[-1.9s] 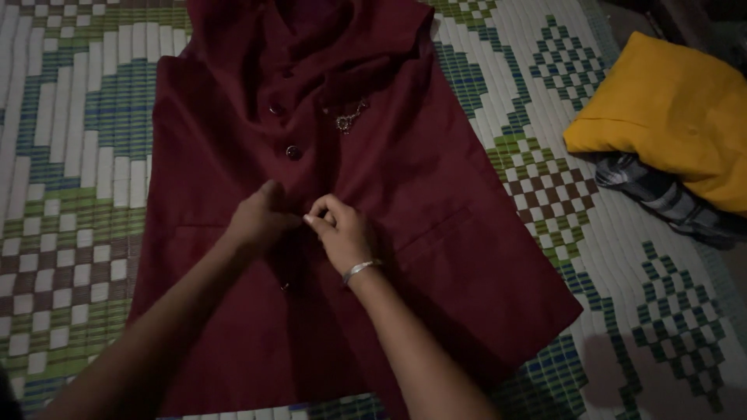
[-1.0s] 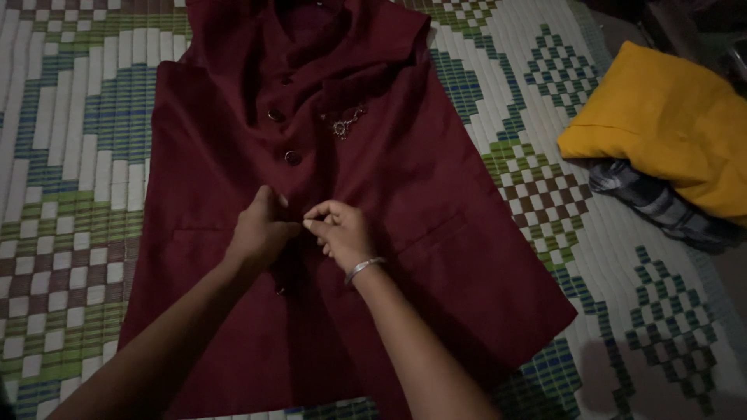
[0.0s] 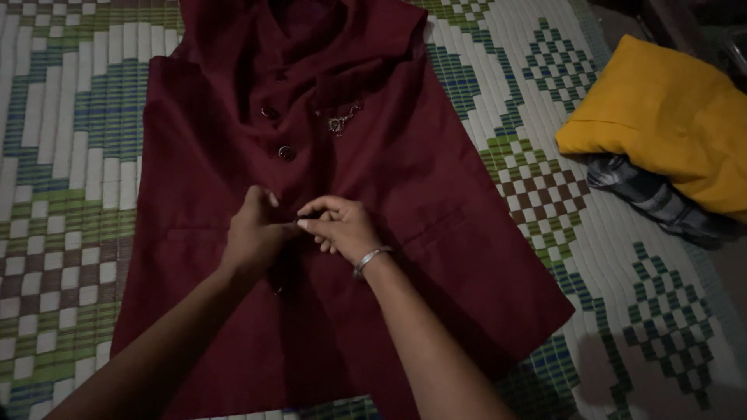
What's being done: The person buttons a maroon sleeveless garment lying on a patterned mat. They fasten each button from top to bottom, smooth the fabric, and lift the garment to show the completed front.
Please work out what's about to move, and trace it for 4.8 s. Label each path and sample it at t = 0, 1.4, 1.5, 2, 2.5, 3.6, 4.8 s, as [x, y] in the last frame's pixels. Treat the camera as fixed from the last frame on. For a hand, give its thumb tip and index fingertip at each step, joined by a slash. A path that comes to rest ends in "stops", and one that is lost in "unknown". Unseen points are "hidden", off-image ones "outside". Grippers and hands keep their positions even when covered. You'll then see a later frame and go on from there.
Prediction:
left hand: [296, 227]/[273, 206] [299, 225]/[292, 220] [298, 226]/[293, 229] [298, 221]/[294, 219] [299, 224]/[280, 214] [298, 226]/[287, 225] [291, 224]/[287, 226]
right hand: [303, 223]/[300, 215] [305, 221]/[309, 221] [306, 221]/[311, 222] [304, 218]/[306, 215] [305, 218]/[310, 218] [302, 217]/[316, 219] [307, 226]/[309, 218]

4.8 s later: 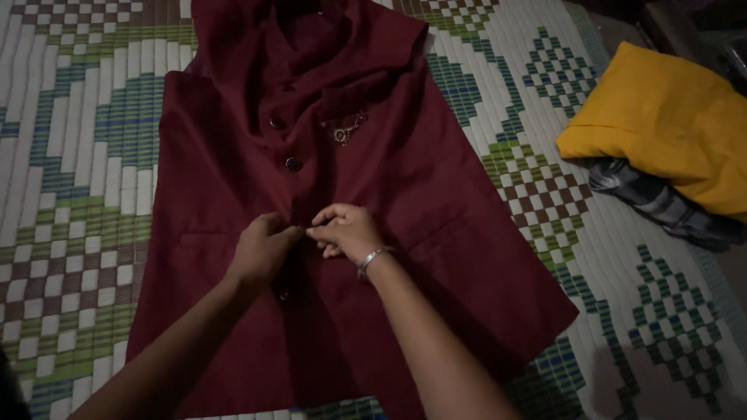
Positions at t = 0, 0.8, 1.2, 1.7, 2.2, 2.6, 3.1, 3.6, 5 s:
maroon sleeveless vest: [322, 198] [322, 200] [321, 199] [321, 197] [321, 197] [319, 177] [318, 185] [314, 169] [310, 157]
left hand: [296, 229]/[292, 232] [294, 232]/[296, 232] [295, 231]/[295, 232] [297, 227]/[297, 233] [297, 233]/[293, 227] [280, 229]/[283, 210] [308, 255]/[289, 204] [304, 252]/[276, 206] [304, 233]/[309, 222]
right hand: [311, 231]/[313, 224] [314, 232]/[316, 228] [314, 231]/[316, 228] [311, 229]/[315, 227] [310, 228]/[317, 222] [330, 181]/[327, 177] [308, 229]/[328, 191] [306, 211]/[322, 175] [346, 223]/[349, 209]

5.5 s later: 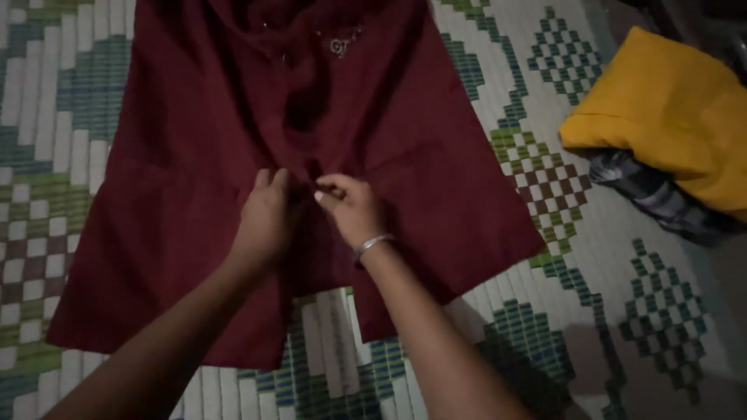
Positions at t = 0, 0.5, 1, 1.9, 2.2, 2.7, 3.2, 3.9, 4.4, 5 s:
left hand: [293, 203]/[283, 182] [292, 194]/[283, 186] [288, 190]/[285, 188] [276, 200]/[281, 193] [275, 196]/[279, 192] [280, 195]/[276, 191] [280, 200]/[273, 191] [282, 197]/[278, 197] [281, 202]/[279, 204] [285, 202]/[276, 200]
right hand: [316, 192]/[317, 184] [306, 203]/[304, 198] [304, 198]/[303, 199] [300, 186]/[298, 191] [298, 196]/[297, 195] [296, 207]/[297, 201] [297, 202]/[299, 204] [292, 196]/[292, 192] [298, 191]/[298, 192] [296, 188]/[295, 192]

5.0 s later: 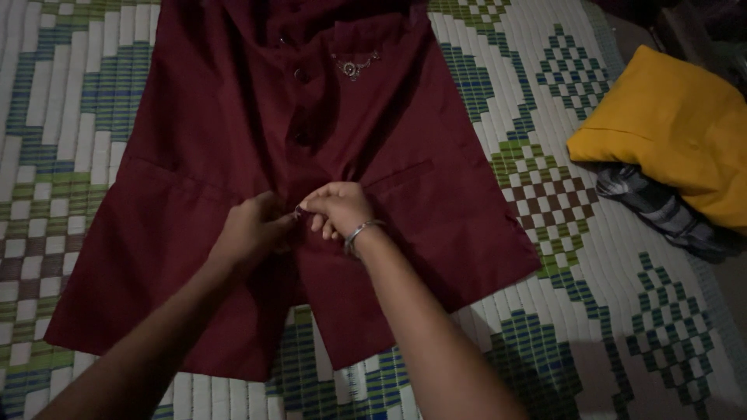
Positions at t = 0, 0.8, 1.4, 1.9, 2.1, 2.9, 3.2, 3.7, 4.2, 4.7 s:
left hand: [296, 216]/[287, 214] [291, 216]/[283, 215] [290, 216]/[283, 218] [287, 217]/[283, 218] [288, 217]/[281, 222] [290, 218]/[282, 222] [290, 219]/[284, 220] [290, 217]/[285, 220] [286, 232]/[286, 211] [301, 255]/[281, 226]
right hand: [307, 202]/[306, 206] [304, 218]/[306, 203] [302, 210]/[305, 205] [300, 215]/[300, 204] [301, 213]/[299, 204] [304, 214]/[302, 205] [300, 212]/[301, 205] [303, 205]/[304, 206] [294, 187]/[314, 209] [312, 192]/[312, 206]

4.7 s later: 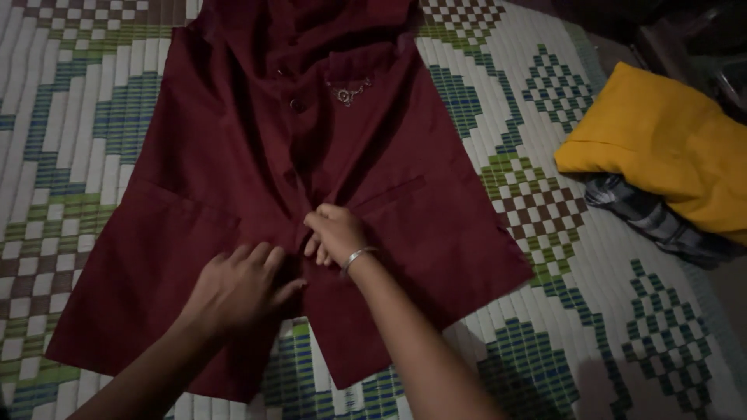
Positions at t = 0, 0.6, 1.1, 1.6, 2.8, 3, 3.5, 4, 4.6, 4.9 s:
left hand: [298, 279]/[278, 251] [290, 233]/[281, 230] [288, 237]/[289, 230] [285, 244]/[284, 239] [295, 243]/[280, 242] [294, 242]/[277, 229] [288, 245]/[278, 225] [293, 250]/[286, 245] [289, 241]/[289, 224] [288, 239]/[289, 246]
right hand: [307, 216]/[308, 230] [300, 221]/[304, 233] [301, 241]/[305, 238] [300, 243]/[304, 241] [301, 235]/[303, 236] [304, 236]/[307, 238] [301, 245]/[304, 239] [299, 243]/[305, 244] [308, 247]/[310, 239] [309, 246]/[309, 240]

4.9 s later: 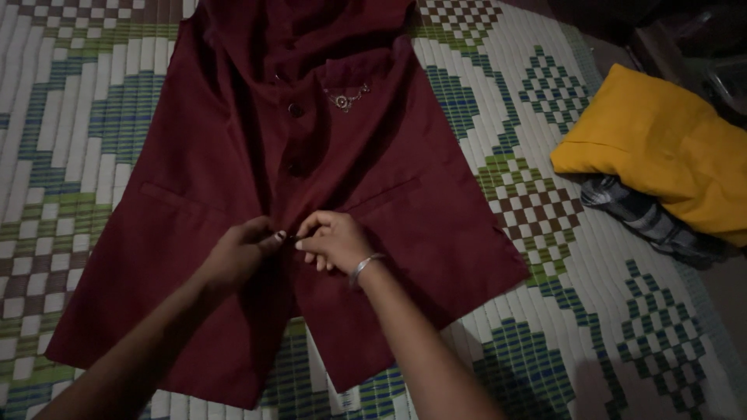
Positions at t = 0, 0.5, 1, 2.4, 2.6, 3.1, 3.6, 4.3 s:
left hand: [280, 236]/[281, 243] [277, 234]/[282, 238] [278, 234]/[277, 235] [281, 238]/[272, 226] [275, 236]/[269, 225] [291, 244]/[273, 232] [288, 241]/[273, 225] [292, 247]/[290, 227]

